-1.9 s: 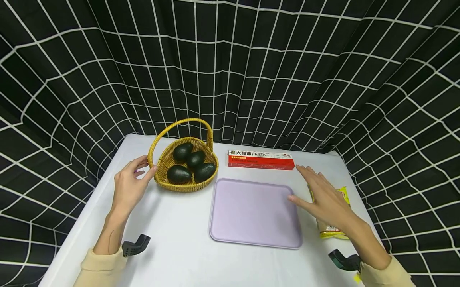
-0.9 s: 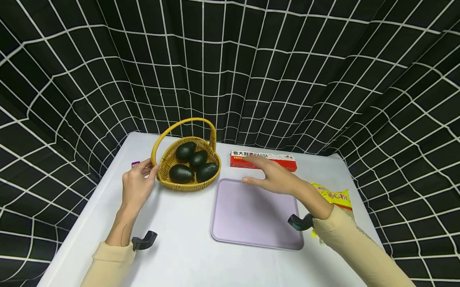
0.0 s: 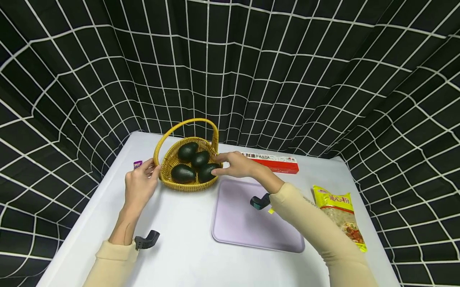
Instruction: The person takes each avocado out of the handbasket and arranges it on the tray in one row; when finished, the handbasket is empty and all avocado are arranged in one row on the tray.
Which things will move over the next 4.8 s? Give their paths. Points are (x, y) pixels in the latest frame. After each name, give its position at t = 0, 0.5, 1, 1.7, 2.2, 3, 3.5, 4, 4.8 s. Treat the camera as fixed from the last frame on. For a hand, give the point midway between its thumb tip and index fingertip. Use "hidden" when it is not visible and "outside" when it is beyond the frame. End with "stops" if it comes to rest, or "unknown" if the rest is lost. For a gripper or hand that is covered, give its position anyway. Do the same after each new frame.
dark green avocado: (208, 172) (208, 173) (207, 174) (206, 173) (206, 174) (214, 169) (225, 179) (234, 192) (233, 198)
right hand: (217, 167) (210, 166) (207, 168) (207, 171) (207, 171) (216, 166) (230, 176) (239, 189) (239, 192)

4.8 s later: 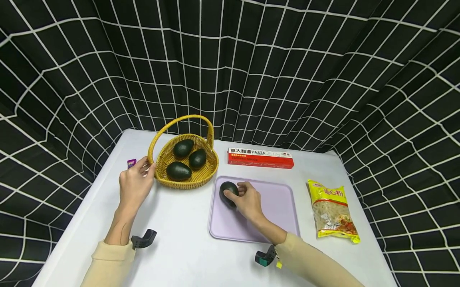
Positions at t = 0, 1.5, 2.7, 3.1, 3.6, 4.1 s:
right hand: (235, 189) (233, 189) (197, 165) (184, 164) (181, 162) (175, 165)

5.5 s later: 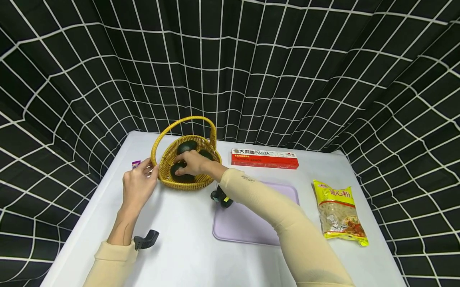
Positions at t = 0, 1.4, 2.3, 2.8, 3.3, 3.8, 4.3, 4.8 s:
dark green avocado: (183, 173) (223, 169) (248, 188) (250, 195) stops
right hand: (179, 169) (226, 161) (252, 180) (255, 186) (256, 186) (254, 186) (254, 186) (254, 181)

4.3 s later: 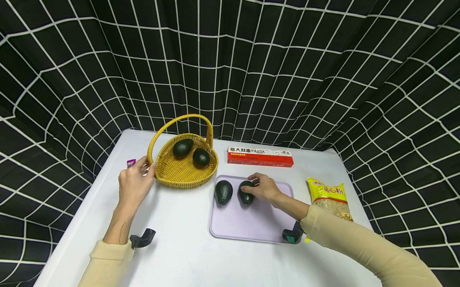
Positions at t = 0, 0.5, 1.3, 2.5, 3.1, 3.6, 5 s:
dark green avocado: (201, 158) (201, 158) (201, 158) (197, 156) (197, 157) (196, 157) (210, 163)
right hand: (250, 184) (250, 179) (216, 154) (199, 151) (199, 156) (197, 155) (211, 160)

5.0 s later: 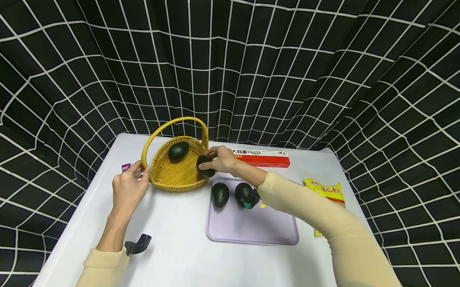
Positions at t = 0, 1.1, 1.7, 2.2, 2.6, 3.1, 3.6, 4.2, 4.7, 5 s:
dark green avocado: (206, 166) (254, 175) (265, 189) (266, 194) stops
right hand: (206, 162) (257, 169) (268, 182) (268, 188) (268, 191) (268, 191) (268, 190) (258, 163) (213, 151) (194, 144)

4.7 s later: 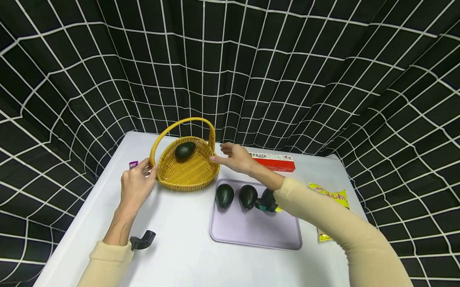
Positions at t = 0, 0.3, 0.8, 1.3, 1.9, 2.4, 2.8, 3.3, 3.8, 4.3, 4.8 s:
dark green avocado: (185, 151) (185, 151) (185, 151) (184, 152) (184, 155) (184, 160) (185, 161) (186, 159) (198, 159) (218, 164) (243, 166)
right hand: (220, 152) (202, 145) (192, 143) (187, 147) (185, 153) (183, 159) (185, 158) (186, 157) (197, 154) (218, 159) (244, 159)

